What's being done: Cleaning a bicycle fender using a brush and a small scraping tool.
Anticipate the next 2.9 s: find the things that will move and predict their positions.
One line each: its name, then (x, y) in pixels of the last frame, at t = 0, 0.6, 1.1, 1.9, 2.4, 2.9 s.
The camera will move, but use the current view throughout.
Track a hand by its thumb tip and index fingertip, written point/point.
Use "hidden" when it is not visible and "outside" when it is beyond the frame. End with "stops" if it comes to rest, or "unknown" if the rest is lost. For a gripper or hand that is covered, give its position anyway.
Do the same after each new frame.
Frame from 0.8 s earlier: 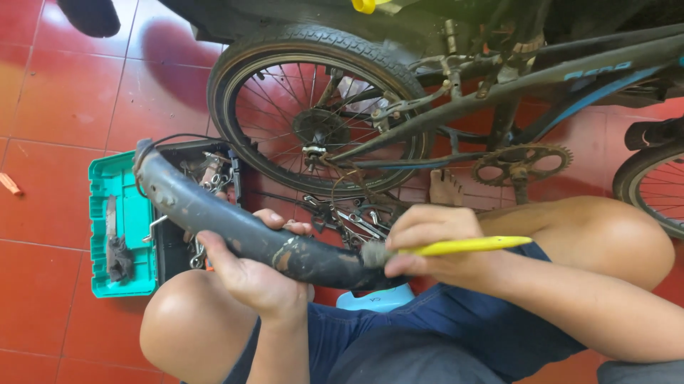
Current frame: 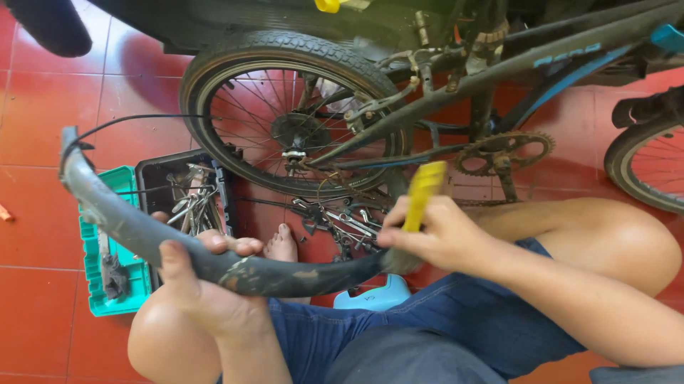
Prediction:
black bicycle fender: (219, 267) (248, 309) (242, 309) (251, 291) (298, 341) (332, 338)
yellow-handled brush: (415, 217) (476, 179) (507, 194) (499, 162) (461, 218) (552, 201)
left hand: (168, 250)/(160, 222) (106, 266)/(108, 249) (75, 291)/(86, 279) (93, 282)/(103, 268) (105, 321)/(175, 332) (165, 338)/(172, 271)
right hand: (380, 239)/(386, 236) (440, 186)/(434, 186) (437, 211)/(438, 202) (469, 157)/(466, 162) (439, 186)/(424, 206) (499, 219)/(496, 166)

